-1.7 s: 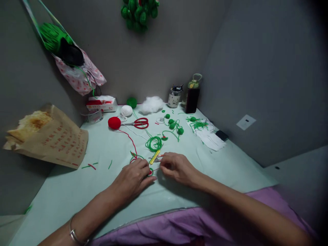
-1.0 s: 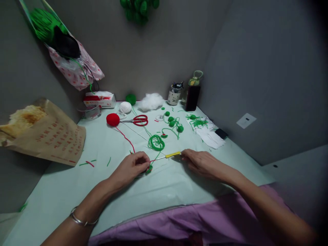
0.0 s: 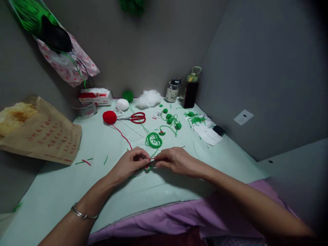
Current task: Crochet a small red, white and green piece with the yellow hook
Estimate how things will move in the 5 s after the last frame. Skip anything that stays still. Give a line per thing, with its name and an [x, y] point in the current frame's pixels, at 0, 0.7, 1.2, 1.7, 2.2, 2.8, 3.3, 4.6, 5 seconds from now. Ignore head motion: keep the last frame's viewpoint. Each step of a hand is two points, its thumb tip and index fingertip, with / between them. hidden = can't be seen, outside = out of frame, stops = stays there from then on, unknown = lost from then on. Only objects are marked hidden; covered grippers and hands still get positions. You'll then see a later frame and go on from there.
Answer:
small red, white and green crochet piece: [148, 167] [153, 170] [143, 159] [150, 167] [157, 181] [151, 177] [158, 179] [101, 107] [34, 89]
yellow crochet hook: [170, 152] [170, 152] [170, 155] [179, 166] [172, 172] [174, 177] [176, 177] hidden [186, 186]
orange thread snips: [153, 163] [191, 150] [209, 163] [209, 163] [209, 163] [209, 163] [209, 163] [141, 139] [137, 145]
left hand: [152, 160]/[150, 163] [146, 172]/[156, 173] [147, 157]/[146, 155] [152, 167]/[147, 163] [154, 173]/[156, 175] [153, 178]/[153, 172] [159, 179]/[157, 170] [97, 109]/[89, 96] [31, 93]/outside
right hand: [157, 165]/[152, 164] [193, 161]/[188, 154] [176, 152]/[174, 158] [172, 171]/[172, 168] [160, 175]/[162, 177] [171, 178]/[165, 181] [159, 181]/[159, 173] [123, 146]/[126, 155] [156, 142]/[155, 146]

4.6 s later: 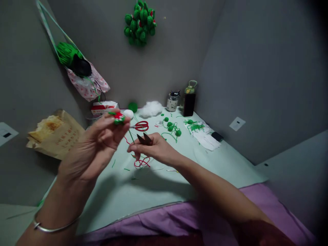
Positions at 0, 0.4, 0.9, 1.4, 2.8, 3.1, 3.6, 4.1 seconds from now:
small red, white and green crochet piece: [118, 118] [81, 108] [87, 111] [143, 160] [152, 170] stops
yellow crochet hook: hidden [176, 171] [176, 171] [177, 170] [177, 161] [173, 160] [175, 160] [173, 158]
orange thread snips: [145, 140] [141, 147] [138, 152] [176, 155] stops
left hand: [115, 119]/[112, 111] [78, 110]/[69, 99] [85, 114]/[77, 102] [144, 159]/[143, 155] [154, 164]/[152, 165] stops
right hand: [131, 146]/[133, 154] [157, 146]/[157, 150] [140, 152]/[141, 153] [187, 169]/[184, 173] [174, 162]/[171, 162] [172, 161]/[170, 162] [171, 163]/[168, 163] [176, 156]/[168, 158]

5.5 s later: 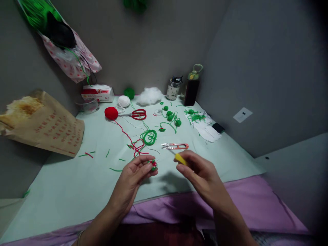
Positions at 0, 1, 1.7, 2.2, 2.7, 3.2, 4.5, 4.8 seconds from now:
small red, white and green crochet piece: [153, 166] [152, 166] [158, 167] [159, 164] [163, 171] [162, 167] [177, 163] [176, 170]
yellow crochet hook: [180, 159] [186, 164] [174, 167] [172, 161] [178, 163] [179, 165] [190, 156] [188, 161]
left hand: [155, 162]/[154, 159] [153, 160]/[152, 159] [158, 163]/[156, 158] [159, 164]/[156, 158] [162, 171]/[158, 177] [163, 169]/[160, 173] [148, 154]/[146, 154] [161, 163]/[160, 166]
right hand: [177, 162]/[177, 168] [178, 162]/[169, 163] [161, 164]/[155, 162] [161, 162]/[161, 159] [164, 163]/[163, 162] [165, 163]/[164, 161] [180, 155]/[181, 153] [178, 163]/[179, 159]

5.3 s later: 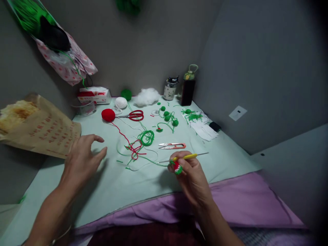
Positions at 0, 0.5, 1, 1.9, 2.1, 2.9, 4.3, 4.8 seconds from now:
small red, white and green crochet piece: [177, 167] [175, 164] [170, 160] [160, 164] [158, 163] [157, 163] [152, 164] [151, 165]
yellow crochet hook: [187, 157] [190, 157] [185, 156] [180, 166] [178, 167] [177, 176] [191, 197] [190, 209]
left hand: [111, 145]/[108, 143] [127, 139]/[135, 147] [157, 164]/[158, 158] [158, 161]/[156, 147] [157, 162]/[154, 146] [155, 165]/[157, 148] [152, 162]/[146, 142] [147, 167]/[147, 150]
right hand: [177, 160]/[177, 158] [177, 157]/[178, 155] [172, 154]/[173, 152] [163, 159]/[164, 159] [162, 161]/[161, 160] [163, 165]/[159, 165] [171, 183]/[161, 178] [169, 191]/[157, 185]

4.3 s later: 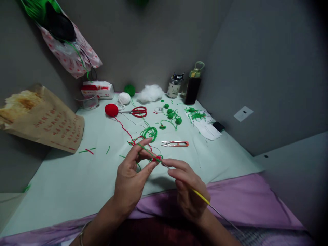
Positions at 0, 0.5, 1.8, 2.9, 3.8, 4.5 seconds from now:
small red, white and green crochet piece: [156, 160] [157, 161] [162, 166] [161, 163] [159, 162] [162, 163]
yellow crochet hook: [197, 194] [198, 206] [198, 172] [201, 190] [203, 215] [198, 200]
left hand: [157, 158]/[151, 138] [151, 163]/[154, 145] [166, 166]/[156, 143] [159, 164]/[154, 143] [151, 167]/[157, 151] [153, 168]/[162, 154]
right hand: [177, 180]/[167, 174] [175, 188]/[164, 180] [178, 167]/[170, 166] [179, 179]/[170, 172] [179, 191]/[168, 184] [177, 183]/[165, 179]

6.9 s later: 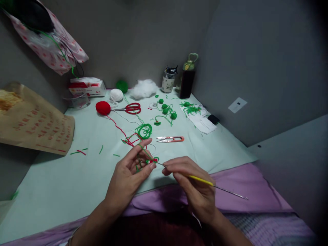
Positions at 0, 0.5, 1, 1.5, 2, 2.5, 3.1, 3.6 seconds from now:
small red, white and green crochet piece: [153, 161] [153, 162] [157, 166] [161, 166] [159, 169] [157, 166] stops
yellow crochet hook: [198, 179] [188, 162] [189, 164] [187, 165] [191, 162] [196, 169] [193, 168] [197, 172]
left hand: [157, 161]/[152, 140] [154, 163]/[153, 143] [160, 166]/[158, 149] [161, 165]/[159, 149] [159, 164]/[158, 155] stops
right hand: [174, 173]/[165, 172] [174, 161]/[169, 161] [177, 163]/[171, 163] [171, 162]/[165, 161] [175, 159]/[169, 158] [179, 164]/[172, 164] [177, 165]/[170, 165] [178, 167]/[170, 165]

